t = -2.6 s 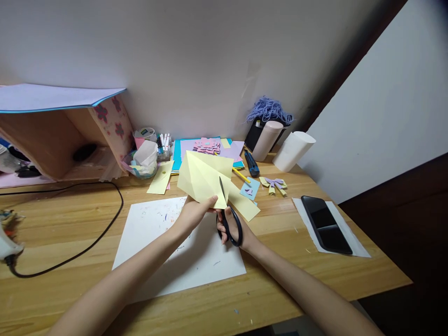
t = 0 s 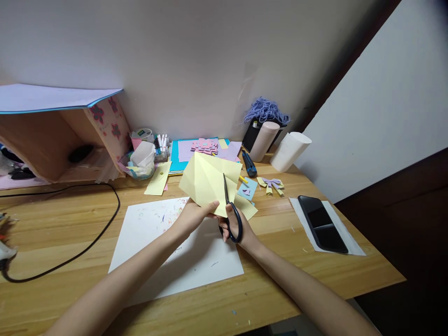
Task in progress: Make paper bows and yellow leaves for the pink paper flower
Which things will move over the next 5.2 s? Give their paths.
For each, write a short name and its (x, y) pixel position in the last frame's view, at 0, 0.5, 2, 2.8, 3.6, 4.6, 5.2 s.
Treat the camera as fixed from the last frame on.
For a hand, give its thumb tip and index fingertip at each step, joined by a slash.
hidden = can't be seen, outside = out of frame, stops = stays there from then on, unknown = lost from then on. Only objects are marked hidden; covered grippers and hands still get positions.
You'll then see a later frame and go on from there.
folded yellow paper sheet: (209, 181) (199, 174) (209, 179) (209, 180) (211, 180) stops
left hand: (221, 200)/(218, 197) (198, 184)/(195, 183) (207, 189)/(203, 185) (209, 189)/(204, 185) (211, 191)/(207, 189) stops
right hand: (226, 204)/(220, 219) (231, 200)/(216, 222) (235, 196)/(217, 215) (232, 202)/(220, 215) (233, 201)/(221, 215) stops

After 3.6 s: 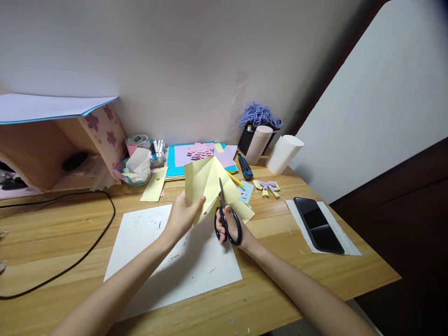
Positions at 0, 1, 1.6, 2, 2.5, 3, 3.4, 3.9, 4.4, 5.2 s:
black scissors: (225, 214) (226, 211) (226, 211) (227, 211) (228, 209) (229, 209) (229, 209) (230, 208) stops
folded yellow paper sheet: (207, 185) (209, 188) (208, 187) (209, 189) (210, 189) (210, 189) (210, 189) (211, 190) stops
left hand: (207, 196)/(203, 194) (207, 198)/(205, 194) (207, 198)/(204, 193) (209, 200)/(206, 195) (209, 201)/(207, 198) (211, 201)/(207, 200) (211, 202)/(208, 200) (213, 202)/(209, 201) (215, 204)/(211, 202) (214, 205)/(213, 203)
right hand: (229, 206)/(218, 220) (229, 202)/(219, 217) (226, 203)/(221, 217) (228, 202)/(220, 217) (231, 199)/(221, 215) (228, 200)/(221, 214) (230, 199)/(221, 214) (228, 199)/(222, 214) (230, 197)/(224, 215) (231, 196)/(225, 213)

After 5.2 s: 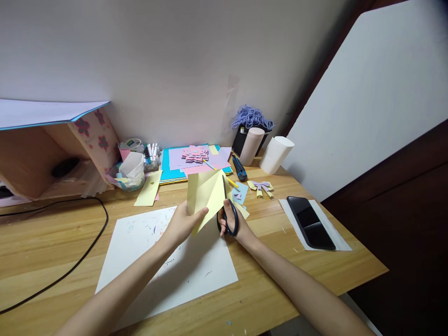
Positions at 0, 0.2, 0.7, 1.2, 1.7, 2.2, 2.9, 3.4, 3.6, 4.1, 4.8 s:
black scissors: (227, 208) (228, 208) (229, 207) (230, 206) (231, 205) (232, 204) (249, 189) (238, 198) (240, 200) (227, 207) (212, 232)
folded yellow paper sheet: (206, 195) (207, 195) (208, 196) (209, 197) (210, 197) (211, 198) (200, 194) (200, 198) (206, 188) (190, 186) (165, 178)
left hand: (209, 208)/(207, 206) (208, 209)/(207, 206) (210, 209)/(208, 207) (210, 211)/(208, 207) (211, 212)/(210, 209) (212, 212)/(211, 209) (188, 207)/(187, 206) (183, 191)/(179, 186) (202, 198)/(201, 198) (204, 205)/(203, 204) (187, 198)/(186, 200)
right hand: (225, 198)/(220, 215) (228, 196)/(221, 217) (226, 197)/(222, 219) (227, 196)/(221, 215) (229, 195)/(223, 215) (231, 194)/(224, 212) (235, 187)/(237, 193) (218, 204)/(229, 203) (221, 200)/(229, 201) (220, 200)/(217, 212) (215, 225)/(209, 245)

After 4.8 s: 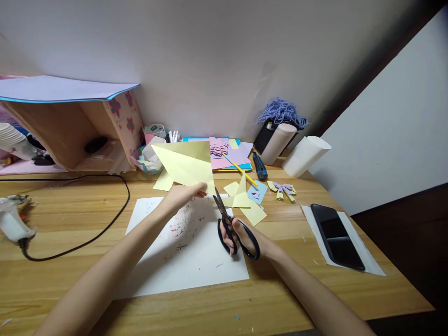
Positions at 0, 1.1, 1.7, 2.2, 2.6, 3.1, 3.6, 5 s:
folded yellow paper sheet: (188, 164) (190, 165) (190, 165) (190, 165) (193, 166) (198, 169) stops
right hand: (235, 220)/(225, 237) (234, 220)/(224, 237) (232, 223)/(227, 236) (227, 225)/(229, 234) (237, 222)/(225, 236) (238, 220)/(224, 236) (230, 224)/(224, 235) (225, 223)/(226, 233)

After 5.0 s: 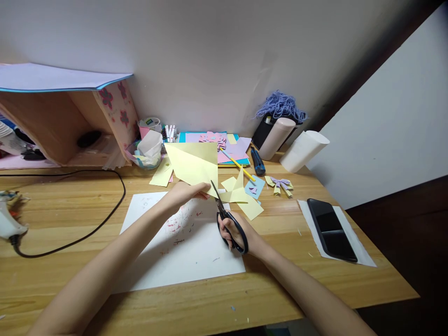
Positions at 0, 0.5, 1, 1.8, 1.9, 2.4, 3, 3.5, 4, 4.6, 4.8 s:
folded yellow paper sheet: (195, 165) (202, 168) (201, 168) (206, 171) (206, 171) (208, 172) (210, 174) (211, 176) stops
left hand: (211, 186)/(210, 189) (214, 185)/(213, 192) (215, 184)/(214, 190) (219, 188)/(217, 193) (219, 188)/(217, 193) (218, 190)/(218, 193) (220, 191)/(220, 196) (221, 195)/(219, 200) (220, 191)/(219, 196) stops
right hand: (222, 218)/(222, 228) (233, 215)/(219, 229) (226, 216)/(220, 226) (229, 213)/(219, 225) (226, 213)/(220, 225) (233, 212)/(218, 226) (227, 211)/(219, 224) stops

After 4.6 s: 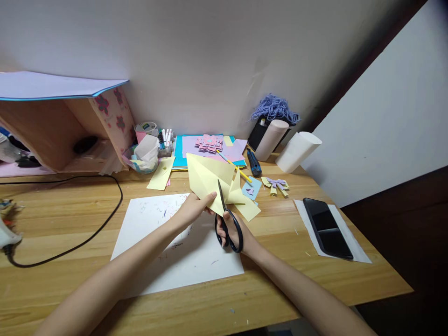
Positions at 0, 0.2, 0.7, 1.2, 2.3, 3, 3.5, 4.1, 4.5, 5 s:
left hand: (218, 193)/(217, 200) (218, 192)/(218, 199) (221, 195)/(219, 203) (221, 196)/(220, 203) (210, 189)/(207, 194) (213, 192)/(211, 197) (214, 193)/(213, 197) (214, 193)/(212, 197) stops
right hand: (223, 211)/(217, 225) (223, 211)/(217, 224) (227, 210)/(217, 225) (229, 209)/(217, 225) (234, 207)/(218, 225) (236, 205)/(219, 222) (235, 205)/(220, 222) (228, 207)/(220, 221) (227, 209)/(220, 221) (232, 208)/(218, 223)

